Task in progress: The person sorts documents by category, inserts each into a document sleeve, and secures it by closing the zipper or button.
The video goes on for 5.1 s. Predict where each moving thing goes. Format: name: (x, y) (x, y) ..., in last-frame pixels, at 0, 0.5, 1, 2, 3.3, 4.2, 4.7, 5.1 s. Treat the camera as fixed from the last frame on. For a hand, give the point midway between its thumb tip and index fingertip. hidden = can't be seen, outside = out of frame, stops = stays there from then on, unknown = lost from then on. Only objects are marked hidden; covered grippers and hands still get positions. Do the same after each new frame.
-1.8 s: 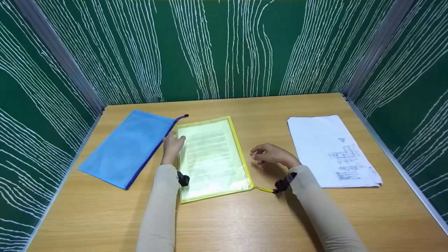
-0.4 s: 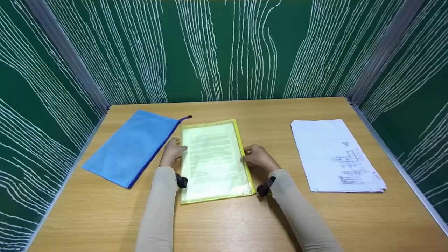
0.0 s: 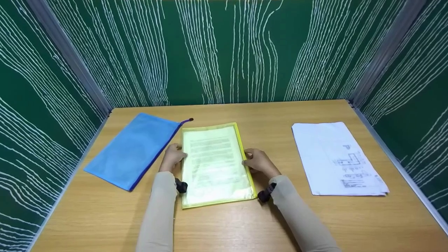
yellow translucent zip sleeve with documents: (216, 164) (217, 164) (225, 164) (253, 159) (268, 160) stops
left hand: (193, 147) (197, 146) (204, 145) (231, 142) (242, 142) (208, 139) (182, 140) (172, 145)
right hand: (251, 155) (253, 155) (261, 155) (292, 151) (306, 155) (332, 143) (351, 144) (358, 148)

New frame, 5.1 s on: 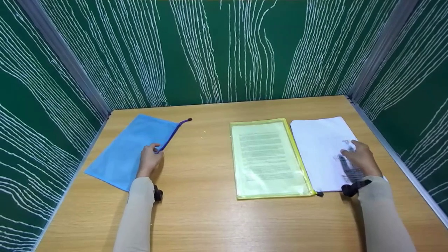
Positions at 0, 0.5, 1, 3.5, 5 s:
blue zip sleeve: (134, 151) (133, 151) (133, 150) (146, 154) (174, 155)
white papers with technical drawing: (333, 153) (332, 152) (332, 154) (319, 146) (297, 144)
left hand: (171, 146) (166, 153) (167, 153) (182, 155) (210, 152)
right hand: (356, 144) (363, 151) (370, 153) (359, 143) (336, 141)

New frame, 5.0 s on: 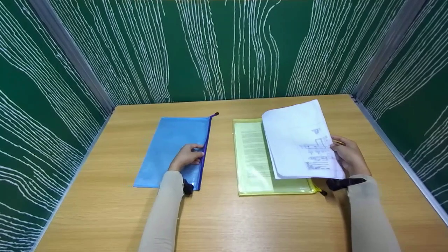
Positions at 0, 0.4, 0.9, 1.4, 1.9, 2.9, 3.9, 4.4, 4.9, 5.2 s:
blue zip sleeve: (176, 150) (183, 150) (190, 149) (193, 149) (194, 148) stops
white papers with technical drawing: (300, 141) (292, 141) (281, 140) (269, 142) (264, 145) (254, 146) (250, 148) stops
left hand: (213, 149) (219, 147) (224, 145) (227, 144) (228, 144) (229, 145) (232, 145) stops
right hand: (339, 140) (331, 138) (317, 136) (304, 138) (298, 141) (288, 142) (282, 144) (280, 147) (279, 145) (277, 144)

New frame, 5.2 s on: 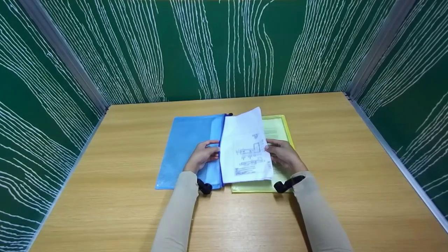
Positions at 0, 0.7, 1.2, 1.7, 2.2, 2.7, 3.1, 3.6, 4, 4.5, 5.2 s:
white papers with technical drawing: (244, 148) (241, 147) (239, 148) (238, 148) (235, 148) (234, 149) (233, 149) (231, 149) stops
right hand: (273, 142) (266, 144) (262, 144) (260, 143) (254, 144) (250, 145) (247, 146) (244, 147) (242, 147) (240, 148) (237, 149)

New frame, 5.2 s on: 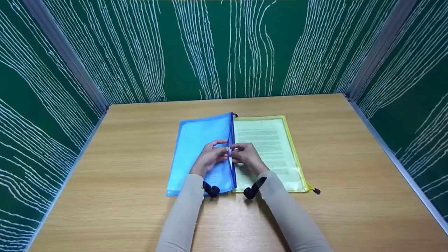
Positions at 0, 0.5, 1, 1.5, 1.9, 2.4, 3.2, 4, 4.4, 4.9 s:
left hand: (238, 144) (237, 145) (238, 147) (239, 147) (234, 139) (235, 129) stops
right hand: (238, 150) (241, 150) (245, 150) (249, 147) (252, 139) (255, 127) (247, 116) (242, 118) (246, 119) (246, 124)

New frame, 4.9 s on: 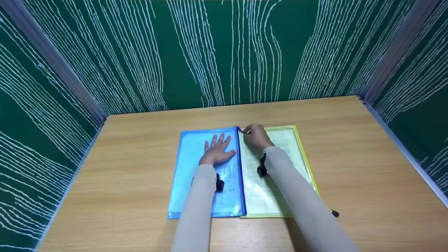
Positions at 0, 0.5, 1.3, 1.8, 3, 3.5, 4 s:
right hand: (253, 134) (257, 138) (261, 143) (262, 147) (264, 153) (265, 157) (266, 162)

